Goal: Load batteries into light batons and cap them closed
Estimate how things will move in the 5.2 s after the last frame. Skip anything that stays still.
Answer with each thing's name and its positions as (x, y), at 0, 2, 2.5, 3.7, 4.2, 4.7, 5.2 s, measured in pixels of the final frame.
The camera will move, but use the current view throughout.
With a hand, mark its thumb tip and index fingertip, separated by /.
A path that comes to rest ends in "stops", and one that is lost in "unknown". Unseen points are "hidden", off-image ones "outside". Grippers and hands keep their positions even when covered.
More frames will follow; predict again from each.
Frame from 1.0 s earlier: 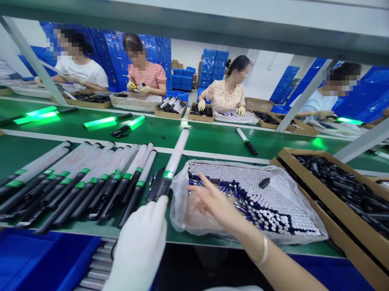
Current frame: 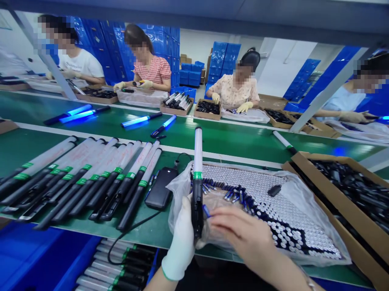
light baton with black handle: (198, 176) (209, 173) (210, 175) hidden (233, 176) (323, 181) (316, 183)
blue battery: hidden (224, 197) (209, 199) hidden hidden hidden hidden
left hand: (190, 193)/(206, 200) (205, 197)/(198, 185) (210, 199)/(201, 185) unknown
right hand: (217, 222)/(210, 219) (233, 204)/(224, 198) (211, 200)/(210, 195) (215, 207)/(213, 204) (235, 210)/(230, 196) (380, 193)/(372, 188) (344, 210)/(336, 202)

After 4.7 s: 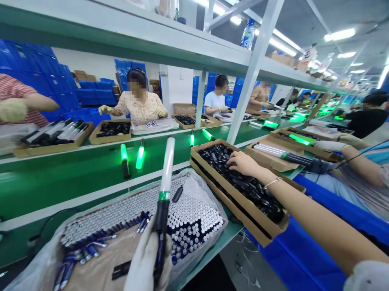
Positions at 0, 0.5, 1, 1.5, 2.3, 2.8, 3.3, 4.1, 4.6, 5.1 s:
light baton with black handle: (164, 197) (160, 203) (88, 241) (61, 249) (36, 244) (34, 193) outside stops
light baton with black handle: outside outside outside outside outside outside outside outside (19, 283) (19, 285)
black battery cover: hidden (198, 202) (125, 268) outside hidden hidden hidden hidden hidden hidden
blue battery: hidden hidden hidden hidden hidden hidden hidden (77, 272) outside outside
left hand: (156, 229)/(163, 223) (161, 234)/(160, 215) (108, 278)/(115, 246) outside/(96, 252) (68, 266)/(77, 243) (75, 187)/(66, 188) outside unknown
right hand: (230, 165)/(228, 163) (200, 203)/(195, 199) (128, 271)/(114, 273) outside/(74, 290) (123, 271)/(125, 231) unknown

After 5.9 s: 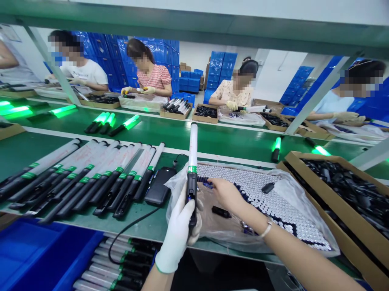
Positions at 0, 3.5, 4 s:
light baton with black handle: (192, 171) (308, 167) (269, 167)
black battery cover: hidden outside (272, 210)
left hand: (197, 198)/(189, 183) (266, 188)/(263, 186) (239, 194)/(238, 181)
right hand: (215, 189)/(208, 184) outside/(386, 170) (277, 210)/(269, 202)

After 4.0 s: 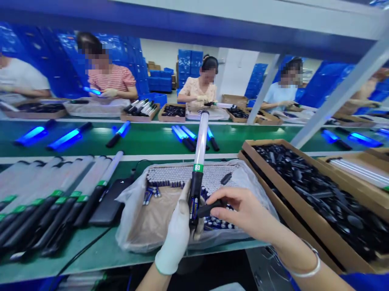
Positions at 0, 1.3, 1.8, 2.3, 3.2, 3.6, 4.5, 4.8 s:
light baton with black handle: (198, 168) (166, 159) (158, 128) (186, 144) stops
light baton with black handle: (101, 184) (101, 184) (101, 184) (101, 189) (91, 188) (113, 186) (134, 182) (138, 186)
blue battery: hidden hidden hidden hidden (150, 198) (145, 220) (144, 221) hidden
left hand: (184, 198)/(191, 183) (168, 185)/(165, 178) (167, 144)/(162, 143) (84, 216)/(92, 202) (90, 217)/(101, 210) (117, 210)/(127, 205) (140, 209)/(137, 193) (138, 215)/(133, 197)
right hand: (212, 209)/(207, 202) (203, 217)/(208, 183) unknown

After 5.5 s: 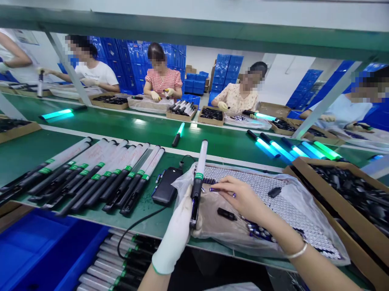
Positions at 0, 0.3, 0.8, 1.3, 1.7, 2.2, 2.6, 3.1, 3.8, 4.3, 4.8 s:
light baton with black handle: (199, 177) (201, 179) (197, 176) (194, 176) (198, 176) (203, 178) (205, 178) (216, 174) (248, 174) (245, 175) (233, 176)
black battery cover: hidden hidden hidden hidden hidden hidden hidden hidden (388, 194) (247, 212) (225, 214)
blue battery: (216, 190) (197, 204) hidden hidden hidden hidden hidden hidden hidden hidden hidden
blue battery: hidden hidden (205, 181) (207, 189) (213, 201) (198, 204) (200, 211) hidden hidden hidden hidden
left hand: (192, 196)/(195, 186) (193, 193)/(197, 186) (198, 199)/(190, 185) (190, 199)/(188, 186) (194, 205)/(192, 186) (192, 193)/(203, 196) (194, 193)/(198, 192) (224, 197)/(210, 185) (269, 201)/(242, 184) (234, 194)/(231, 186) (218, 197)/(219, 187)
right hand: (220, 191)/(208, 190) (206, 202)/(194, 205) (210, 185)/(204, 185) (216, 192)/(209, 190) (221, 200)/(217, 196) (207, 206)/(200, 200) (206, 212)/(203, 208) (262, 216)/(257, 205) outside/(383, 190) (251, 220)/(248, 209) (231, 225)/(226, 195)

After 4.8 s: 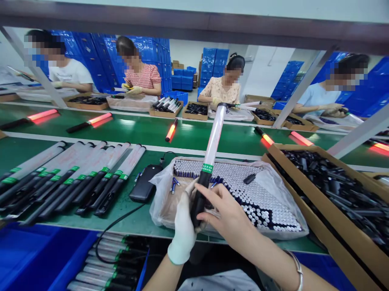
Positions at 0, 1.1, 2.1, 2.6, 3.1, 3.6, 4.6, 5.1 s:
light baton with black handle: (207, 169) (215, 164) (220, 164) (222, 164) (227, 168) (215, 167) (152, 132) (168, 131)
black battery cover: (198, 206) hidden (247, 182) (256, 186) stops
black battery cover: hidden hidden hidden (350, 198) (242, 200) (214, 204) hidden hidden
left hand: (185, 190)/(193, 181) (214, 184)/(208, 171) unknown
right hand: (199, 215)/(194, 188) (224, 187)/(224, 179) (256, 177)/(255, 176) (346, 196)/(344, 194) (236, 203)/(237, 197) (210, 208)/(204, 200) unknown

